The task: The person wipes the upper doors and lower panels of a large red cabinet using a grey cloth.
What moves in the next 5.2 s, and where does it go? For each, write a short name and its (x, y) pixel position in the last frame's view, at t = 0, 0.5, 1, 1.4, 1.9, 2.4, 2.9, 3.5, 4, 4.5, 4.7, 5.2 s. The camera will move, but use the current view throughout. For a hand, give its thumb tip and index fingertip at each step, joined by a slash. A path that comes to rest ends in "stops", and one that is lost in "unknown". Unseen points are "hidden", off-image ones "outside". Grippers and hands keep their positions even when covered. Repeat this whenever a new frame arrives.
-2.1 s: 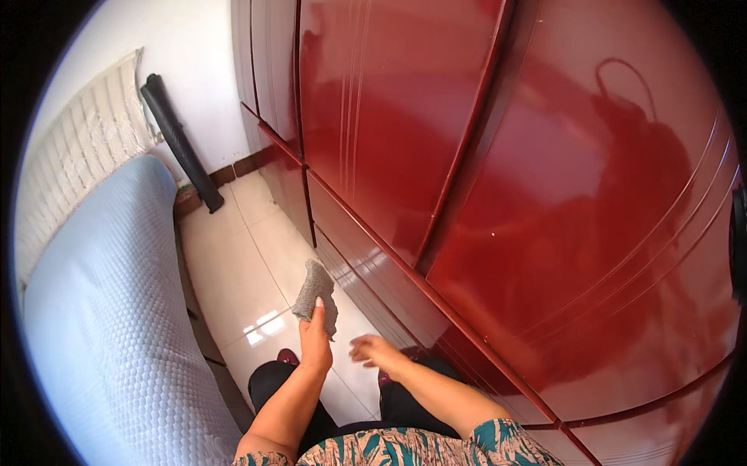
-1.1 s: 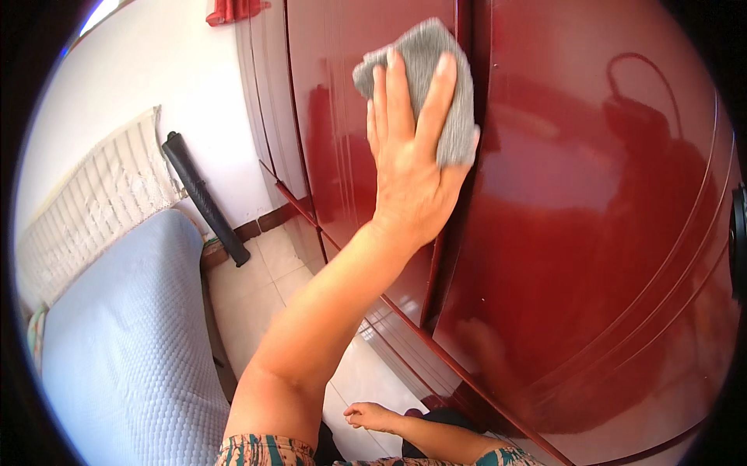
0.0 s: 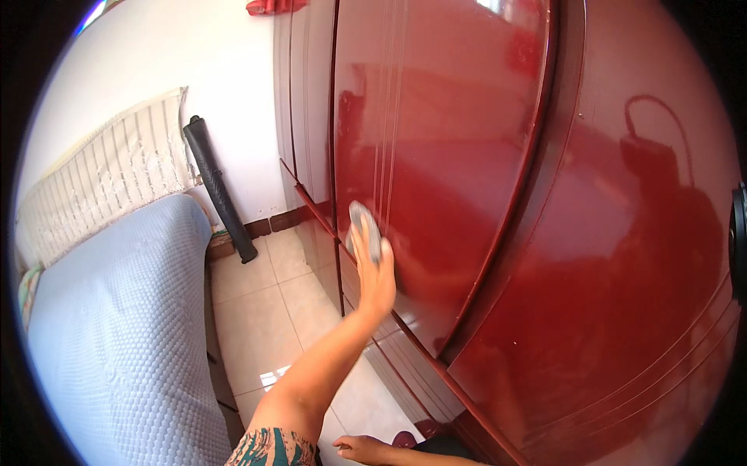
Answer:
grey cloth: (365, 231) (421, 182) (327, 168) (397, 298) (386, 199) (439, 219) (355, 218) (396, 116) (338, 231) (440, 352) (407, 314) (419, 411)
left hand: (388, 243)/(363, 216) (464, 226)/(437, 167) (339, 169)/(324, 160) (432, 323)/(404, 285) (420, 221)/(389, 181) (491, 280)/(462, 202) (375, 229)/(355, 202) (438, 143)/(407, 96) (349, 233)/(340, 224) (471, 382)/(448, 338) (432, 334)/(403, 299) (391, 397)/(425, 394)
right hand: (335, 452)/(332, 445) (346, 451)/(341, 445) (337, 460)/(335, 457) (342, 454)/(342, 446) (343, 451)/(340, 443) (342, 453)/(341, 445) (338, 455)/(337, 446) (341, 457)/(340, 449) (339, 456)/(336, 447) (342, 443)/(338, 425) (344, 452)/(339, 438) outside/(378, 450)

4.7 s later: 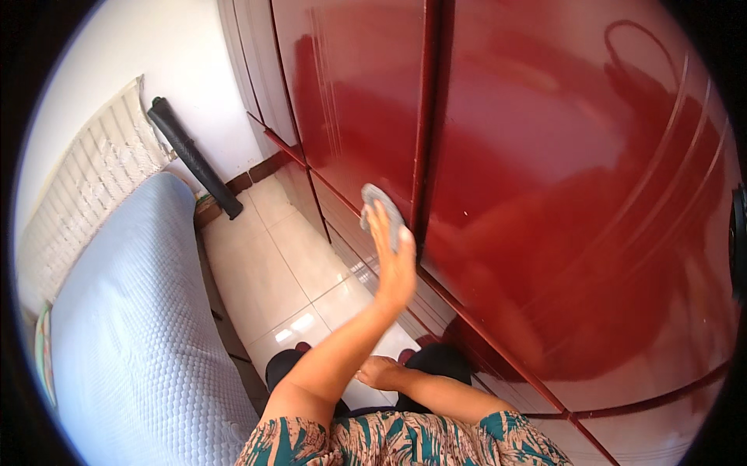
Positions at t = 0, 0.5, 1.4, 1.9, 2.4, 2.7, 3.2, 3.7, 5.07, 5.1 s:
grey cloth: (382, 214) (410, 313) (473, 342) (526, 397) (427, 298) (426, 348) (597, 369) hidden (451, 274) (447, 276)
left hand: (407, 229)/(377, 202) (379, 300)/(414, 296) (348, 338)/(363, 335) (358, 346)/(372, 344) (356, 337)/(368, 333) (358, 338)/(369, 335) (358, 338)/(370, 334) (363, 341)/(373, 338) stops
right hand: (354, 375)/(348, 362) (387, 392)/(382, 364) (469, 361)/(455, 335) (521, 418)/(522, 387) (425, 319)/(412, 293) (441, 354)/(427, 335) (570, 386)/(593, 353) unknown

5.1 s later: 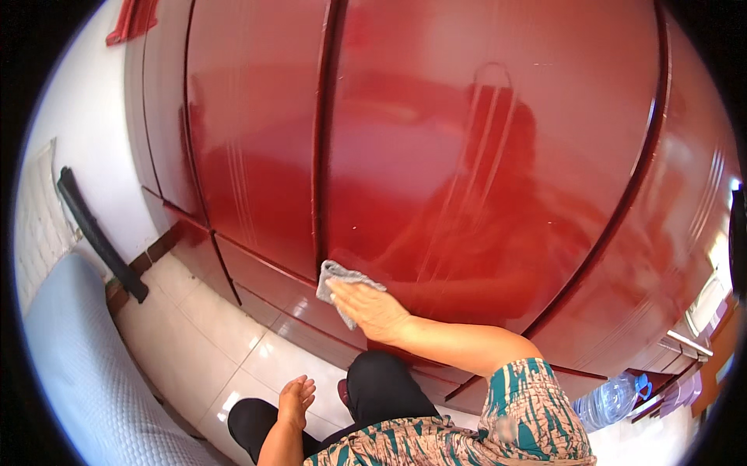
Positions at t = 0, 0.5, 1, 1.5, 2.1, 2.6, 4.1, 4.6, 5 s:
grey cloth: (347, 290) (574, 158) (470, 357) (395, 306) (367, 297) (526, 314) (268, 193) (248, 202) (230, 151)
left hand: (299, 381)/(305, 378) (294, 380)/(301, 377) (293, 384)/(298, 382) (297, 385)/(303, 381) (298, 378)/(301, 373) (307, 384)/(313, 381) (314, 380)/(319, 376) (317, 379)/(321, 374) (323, 387)/(328, 382)
right hand: (354, 313)/(336, 291) (543, 190)/(554, 137) (467, 376)/(455, 352) (399, 329)/(383, 302) (377, 321)/(358, 294) (505, 339)/(520, 305) (274, 221)/(256, 202) (254, 227)/(239, 209) (232, 178)/(220, 160)

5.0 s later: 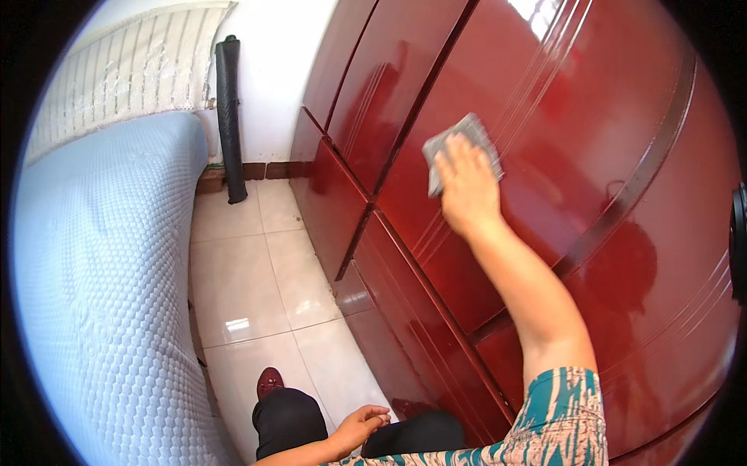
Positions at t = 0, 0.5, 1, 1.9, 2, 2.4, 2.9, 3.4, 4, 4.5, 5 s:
grey cloth: (462, 154) (413, 186) (407, 290) (423, 318) (404, 293) (373, 247) (404, 335) (424, 375) (421, 374) (361, 414) (335, 383)
left hand: (383, 415)/(387, 412) (384, 420)/(388, 414) (385, 419)/(387, 413) (385, 420)/(388, 414) (383, 420)/(386, 414) (375, 422)/(380, 415) (373, 413)/(376, 405) (352, 391)/(355, 380) (269, 453)/(269, 439) (251, 451)/(252, 433) (229, 442)/(218, 418)
right hand: (448, 180)/(445, 153) (405, 210)/(399, 186) (404, 310)/(397, 288) (419, 337)/(415, 312) (400, 313)/(396, 289) (367, 265)/(364, 246) (399, 357)/(394, 335) (415, 397)/(416, 374) (414, 386)/(411, 370) (357, 400)/(348, 395) (330, 374)/(327, 376)

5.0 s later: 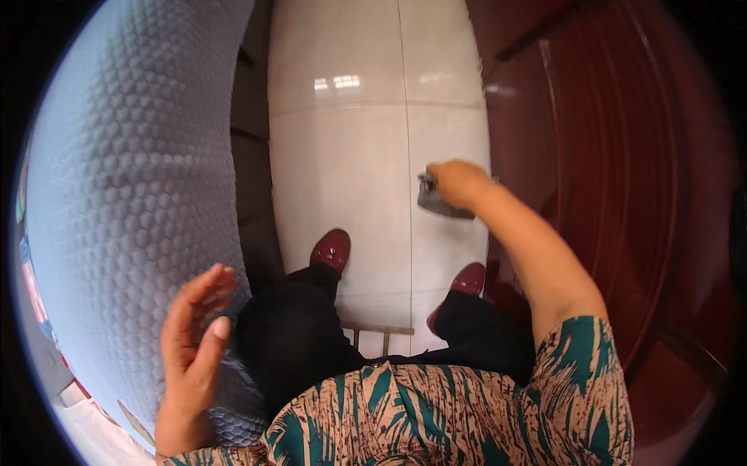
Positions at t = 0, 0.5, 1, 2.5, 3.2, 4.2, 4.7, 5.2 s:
grey cloth: (444, 198) (446, 166) (430, 139) (482, 104) (439, 180) (483, 161) (462, 117) (497, 195)
left hand: (223, 323)/(218, 271) (260, 242)/(254, 177) (244, 141)/(258, 114) (284, 322)/(283, 278) (264, 183)/(262, 165) (294, 215)/(296, 194) (292, 231)/(296, 204) (293, 221)/(294, 200)
right hand: (440, 183)/(435, 184) (447, 149)/(439, 143) (452, 148)/(433, 125) (477, 107)/(465, 102) (448, 179)/(437, 178) (478, 191)/(479, 182) (453, 144)/(455, 136) (489, 229)/(491, 219)

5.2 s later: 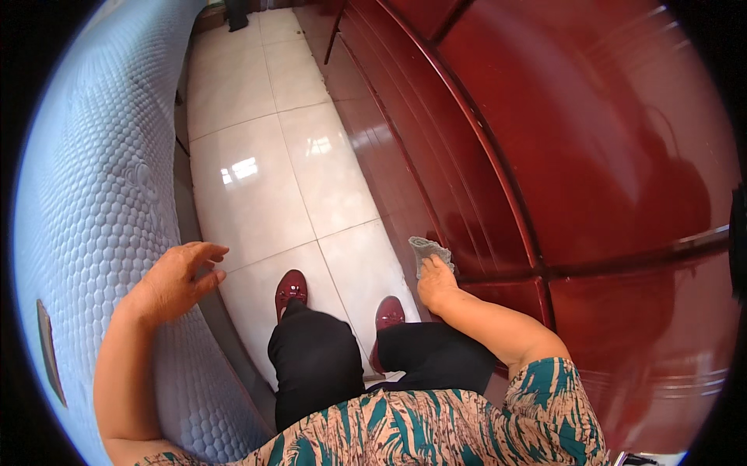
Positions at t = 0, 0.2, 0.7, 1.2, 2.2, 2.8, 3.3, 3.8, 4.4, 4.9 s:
grey cloth: (430, 255) (435, 273) (435, 294) (421, 190) (492, 246) (492, 214) (407, 101) (469, 226) (409, 167) (492, 242)
left hand: (220, 275)/(222, 255) (226, 267)/(228, 247) (431, 288)/(424, 275) (422, 209)/(421, 206) (481, 281)/(497, 247) (503, 249)/(492, 206) (415, 107)/(397, 94) (479, 246)/(454, 222) (421, 178)/(404, 169) (498, 265)/(489, 231)
right hand: (425, 289)/(426, 280) (420, 297)/(412, 290) (464, 284)/(453, 270) (370, 320)/(363, 304) (367, 351)/(355, 342) (363, 351)/(355, 333) (364, 358)/(365, 345) (354, 349)/(344, 330) (366, 349)/(363, 339) (356, 335)/(345, 321)

